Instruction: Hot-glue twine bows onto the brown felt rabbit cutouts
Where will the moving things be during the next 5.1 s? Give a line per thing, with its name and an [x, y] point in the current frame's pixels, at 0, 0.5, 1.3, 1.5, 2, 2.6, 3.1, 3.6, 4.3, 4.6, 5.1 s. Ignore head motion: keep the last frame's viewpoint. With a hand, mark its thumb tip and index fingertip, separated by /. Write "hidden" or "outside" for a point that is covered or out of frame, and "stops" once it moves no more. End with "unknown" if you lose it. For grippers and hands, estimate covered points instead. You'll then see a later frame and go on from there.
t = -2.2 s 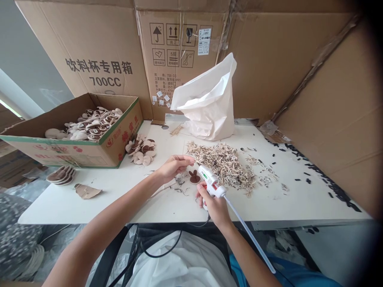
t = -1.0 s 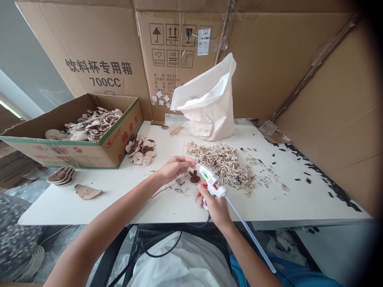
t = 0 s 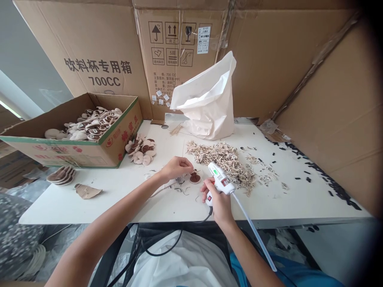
brown felt rabbit cutout: [194, 177] [194, 177] [194, 177] [194, 177] [194, 177] [200, 176] stops
small twine bow: [194, 171] [194, 172] [193, 174] [194, 174] [193, 174] [201, 174] [203, 175] stops
left hand: [193, 170]/[192, 171] [194, 170]/[192, 172] [191, 171]/[190, 172] [192, 171]/[191, 172] [197, 184]/[194, 170] [203, 186]/[201, 172] [201, 176]/[202, 174] [201, 176]/[202, 176] [202, 176]/[201, 176] [200, 171]/[199, 169] [203, 176]/[198, 179]

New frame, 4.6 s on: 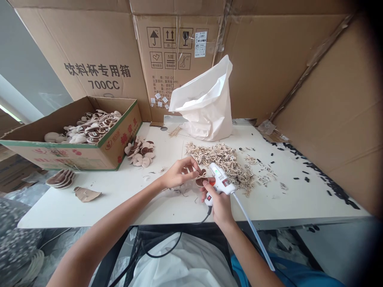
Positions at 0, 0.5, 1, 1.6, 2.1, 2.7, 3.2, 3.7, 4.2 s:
left hand: [199, 172]/[198, 170] [202, 177]/[198, 180] stops

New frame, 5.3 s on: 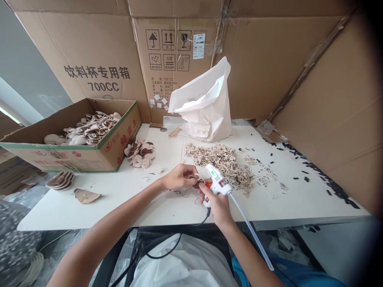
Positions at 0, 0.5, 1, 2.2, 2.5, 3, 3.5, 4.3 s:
brown felt rabbit cutout: [197, 181] [199, 177] [195, 166] [193, 159] stops
small twine bow: [199, 180] [200, 178] [196, 166] [193, 159] stops
left hand: [198, 182]/[196, 181] [202, 183]/[200, 181] [199, 170]/[198, 168] [194, 161]/[196, 161] stops
right hand: [200, 183]/[204, 183] [203, 181]/[206, 181] [209, 179]/[210, 183] [203, 183]/[202, 193] [203, 184]/[203, 194] stops

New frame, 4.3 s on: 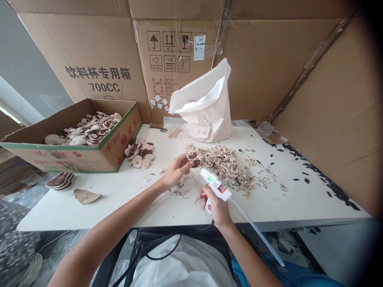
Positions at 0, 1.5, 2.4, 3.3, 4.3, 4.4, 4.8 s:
white hot glue gun: [214, 184] [217, 184] [217, 184] [222, 183] [224, 181] [223, 180] [226, 182]
brown felt rabbit cutout: [193, 159] [194, 159] [193, 160] [190, 157] [199, 185] stops
small twine bow: [194, 159] [195, 159] [194, 160] [190, 157] [201, 183] [202, 184] [204, 183]
left hand: [195, 161]/[194, 162] [195, 161]/[194, 163] [194, 162]/[194, 163] [191, 157]/[191, 153] [199, 185]/[203, 182] [199, 185]/[203, 180] [200, 173]/[201, 177]
right hand: [203, 185]/[205, 196] [205, 184]/[205, 192] [206, 184]/[205, 192] [211, 182]/[208, 186] [207, 180]/[207, 182] [206, 180]/[207, 183] [209, 179]/[209, 183]

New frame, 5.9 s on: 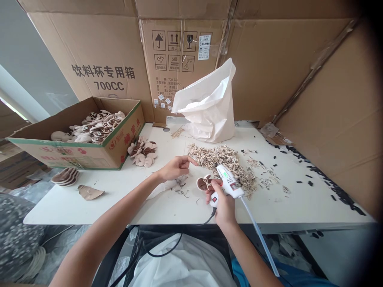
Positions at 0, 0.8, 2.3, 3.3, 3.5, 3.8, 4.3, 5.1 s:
left hand: [190, 173]/[197, 166] [189, 166]/[190, 165] [192, 181]/[192, 181] [198, 179]/[195, 180] [197, 178]/[194, 179] [196, 178]/[194, 177] [194, 179]/[192, 179] [195, 164]/[195, 168]

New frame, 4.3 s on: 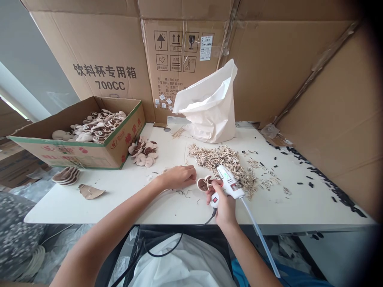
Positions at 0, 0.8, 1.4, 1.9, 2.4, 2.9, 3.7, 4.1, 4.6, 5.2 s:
brown felt rabbit cutout: [205, 183] [205, 184] [204, 183] [205, 183] [207, 182] [206, 180] [207, 179] stops
left hand: [195, 179]/[193, 180] [196, 165]/[196, 168] [201, 171]/[205, 169] [197, 169]/[195, 168] [201, 184]/[202, 183] [201, 175]/[199, 174] [201, 185]/[200, 181] [202, 183]/[201, 180] [203, 182]/[201, 179] [204, 181]/[202, 174]

